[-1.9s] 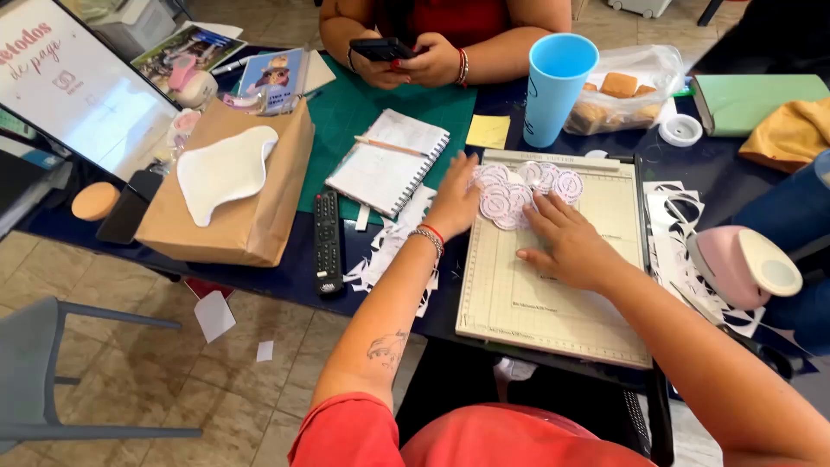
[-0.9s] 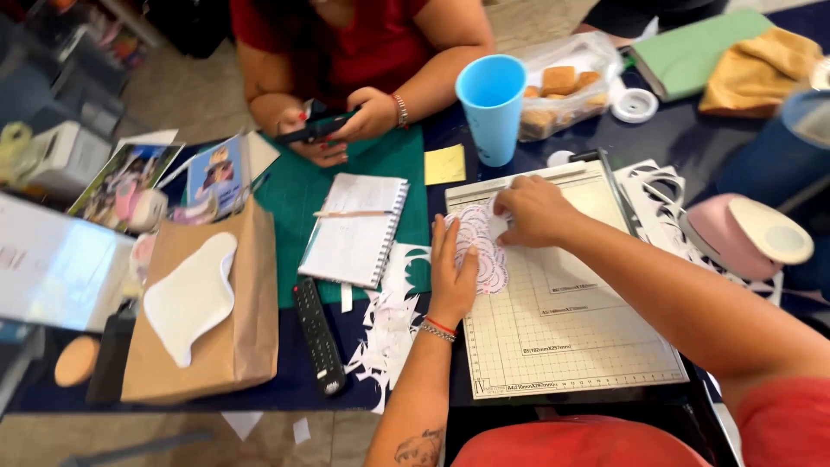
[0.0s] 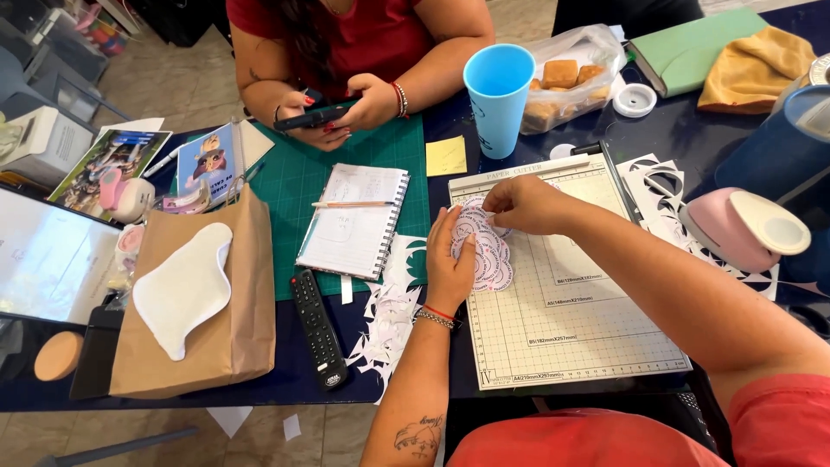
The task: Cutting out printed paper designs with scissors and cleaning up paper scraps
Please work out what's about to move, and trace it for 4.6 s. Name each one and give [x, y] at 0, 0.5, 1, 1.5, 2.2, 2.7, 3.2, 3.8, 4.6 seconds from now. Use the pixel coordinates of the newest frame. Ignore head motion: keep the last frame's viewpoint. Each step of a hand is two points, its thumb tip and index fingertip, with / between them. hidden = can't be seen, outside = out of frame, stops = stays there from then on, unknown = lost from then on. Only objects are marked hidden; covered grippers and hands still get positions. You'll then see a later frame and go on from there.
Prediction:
bunch of round printed paper labels: [484, 248] [480, 254] [480, 254] [480, 251] [479, 255] [499, 255] [514, 274] [525, 278] [545, 250]
left hand: [468, 237]/[458, 209] [465, 239]/[452, 231] [467, 236]/[450, 225] [461, 234]/[446, 218] [478, 247]/[455, 223] [504, 267]/[482, 241] [478, 297]/[509, 292] [485, 255]/[464, 240] [479, 265]/[473, 238]
right hand: [493, 223]/[485, 213] [496, 230]/[484, 215] [497, 226]/[490, 215] [507, 222]/[501, 214] [493, 288]/[493, 203] [514, 275]/[508, 240] [540, 276]/[532, 268] [527, 287]/[522, 269] [550, 253]/[545, 239]

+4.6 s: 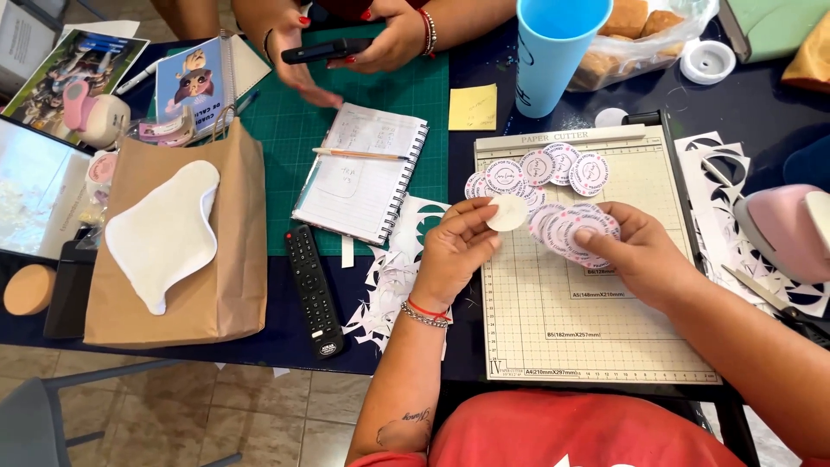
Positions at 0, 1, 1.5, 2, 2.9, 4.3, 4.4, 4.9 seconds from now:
bunch of round printed paper labels: [575, 232] [520, 235] [517, 233] [500, 223] [487, 214] [449, 202] [448, 197] [498, 178]
left hand: [499, 243]/[496, 211] [526, 245]/[515, 212] [508, 228]/[513, 211] [484, 215]/[496, 203] [468, 211]/[473, 193] [441, 200]/[435, 185] [441, 194]/[438, 185] [494, 168]/[485, 166]
right hand: [580, 237]/[575, 220] [518, 223]/[510, 192] [515, 187]/[495, 182] [541, 157]/[516, 162] [527, 233]/[526, 242] [593, 235]/[585, 229] [601, 229]/[593, 214] [573, 172]/[582, 139]

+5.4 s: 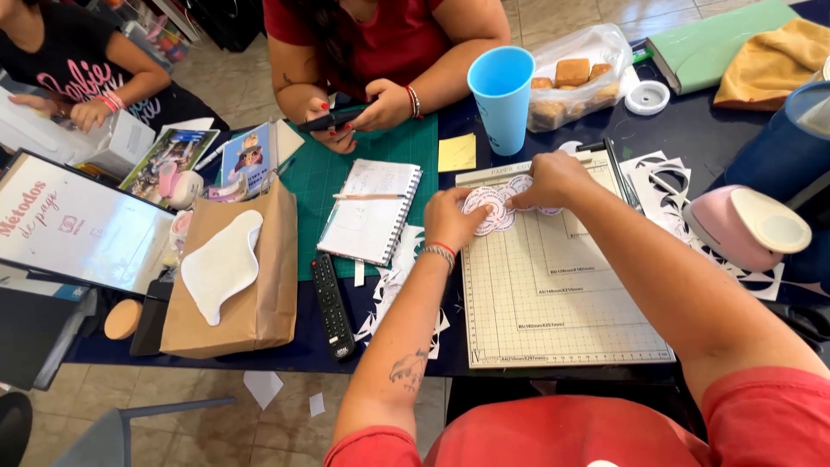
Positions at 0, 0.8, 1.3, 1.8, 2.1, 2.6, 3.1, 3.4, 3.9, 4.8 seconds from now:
bunch of round printed paper labels: [489, 210] [494, 217] [488, 208] [503, 221] [500, 217] [501, 216] [507, 212] [527, 200] [553, 208] [569, 205]
left hand: [488, 210]/[471, 194] [496, 219]/[486, 195] [488, 206]/[478, 185] [499, 179]/[498, 186] [499, 231]/[488, 206] [503, 232]/[492, 195] [511, 199]/[505, 187] [487, 196]/[495, 185] [511, 267]/[510, 237] [503, 237]/[497, 209]
right hand: [505, 207]/[530, 181] [514, 216]/[524, 187] [523, 183]/[533, 169] [506, 231]/[509, 205] [505, 231]/[513, 198] [505, 233]/[513, 184] [504, 229]/[516, 187] [525, 218]/[534, 179] [547, 224]/[558, 192] [564, 220]/[572, 195]

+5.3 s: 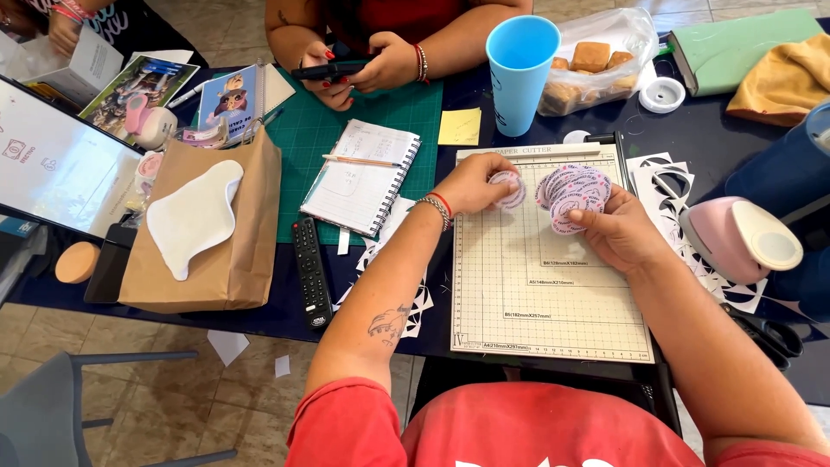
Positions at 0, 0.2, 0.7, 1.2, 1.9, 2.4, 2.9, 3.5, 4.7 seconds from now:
bunch of round printed paper labels: [575, 196] [576, 197] [655, 167] [642, 180] [593, 212] [579, 209] [583, 216] [578, 213] [579, 220]
left hand: [516, 186]/[518, 173] [550, 177]/[560, 167] [572, 170]/[573, 146] [571, 206]/[569, 179] [585, 229]/[593, 184] [576, 235]/[571, 167] [575, 243]/[580, 177] [586, 233]/[558, 171] [555, 220]/[558, 213]
right hand: [564, 214]/[576, 190] [569, 214]/[579, 189] [646, 179]/[667, 152] [624, 187]/[653, 169] [589, 236]/[607, 175] [575, 261]/[583, 177] [643, 204]/[600, 171] [590, 211]/[595, 169] [591, 233]/[581, 201]

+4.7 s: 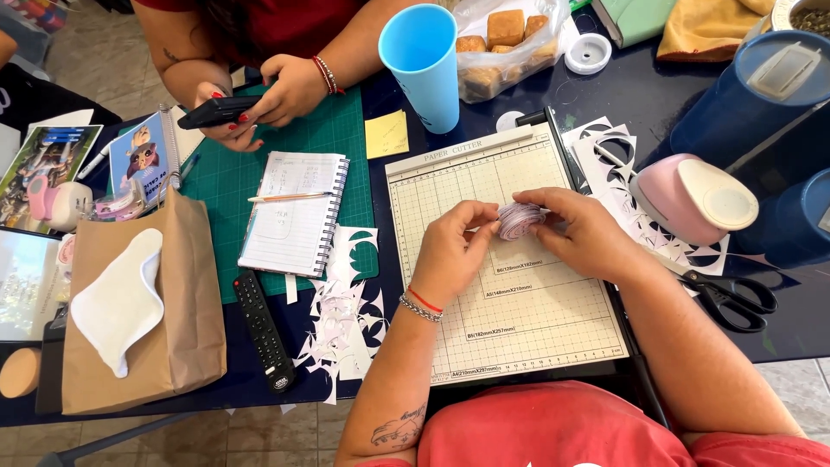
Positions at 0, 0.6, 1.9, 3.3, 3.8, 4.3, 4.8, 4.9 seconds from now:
bunch of round printed paper labels: [520, 219] [520, 219] [519, 218] [520, 219] [502, 215] [511, 204] [513, 199] [509, 197]
left hand: [495, 225]/[496, 216] [493, 219]/[496, 218] [515, 239]/[508, 209] [538, 250]/[517, 203] [501, 232]/[497, 198] [504, 227]/[496, 183] [512, 233]/[500, 187] [516, 236]/[498, 189]
right hand: [536, 228]/[518, 197] [537, 229]/[517, 194] [535, 228]/[516, 187] [525, 246]/[515, 166] [519, 235]/[505, 195] [516, 222]/[502, 184] [522, 216]/[507, 174] [524, 211]/[508, 168]

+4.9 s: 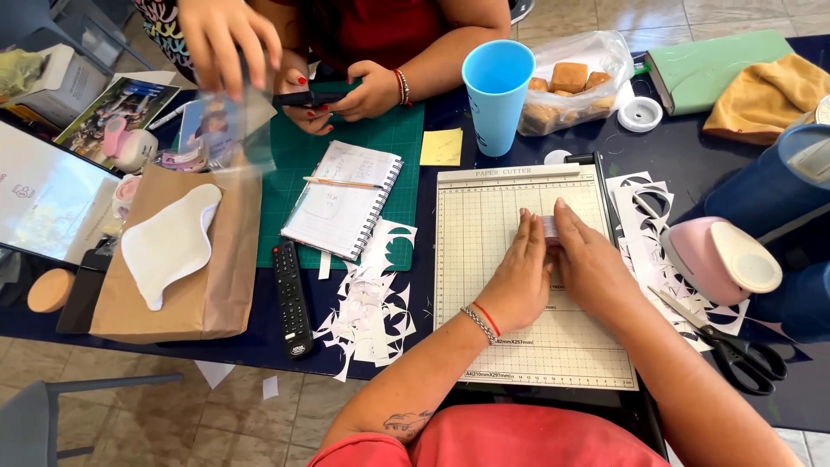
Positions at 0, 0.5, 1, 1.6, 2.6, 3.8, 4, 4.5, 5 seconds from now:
bunch of round printed paper labels: [550, 230] [558, 229] [556, 231] [561, 231] [572, 278] [617, 225] [623, 260] [579, 268] [586, 267]
small clear plastic bag: [236, 132] hidden hidden [315, 213] [558, 231] [556, 217] [551, 286] [579, 261] [576, 262]
left hand: [550, 267]/[541, 220] [548, 262]/[533, 212] [306, 192]/[223, 169] [331, 192]/[330, 186] [513, 218]/[512, 218] [488, 232]/[467, 220] [522, 251]/[510, 245] [546, 242]/[546, 239] [540, 251]/[523, 226]
right hand: [560, 246]/[554, 203] [572, 248]/[569, 208] [564, 246]/[559, 209] [568, 245]/[566, 209] [584, 291]/[561, 251] [629, 242]/[615, 212] [640, 277]/[613, 227] [590, 286]/[577, 246] [599, 283]/[578, 241]

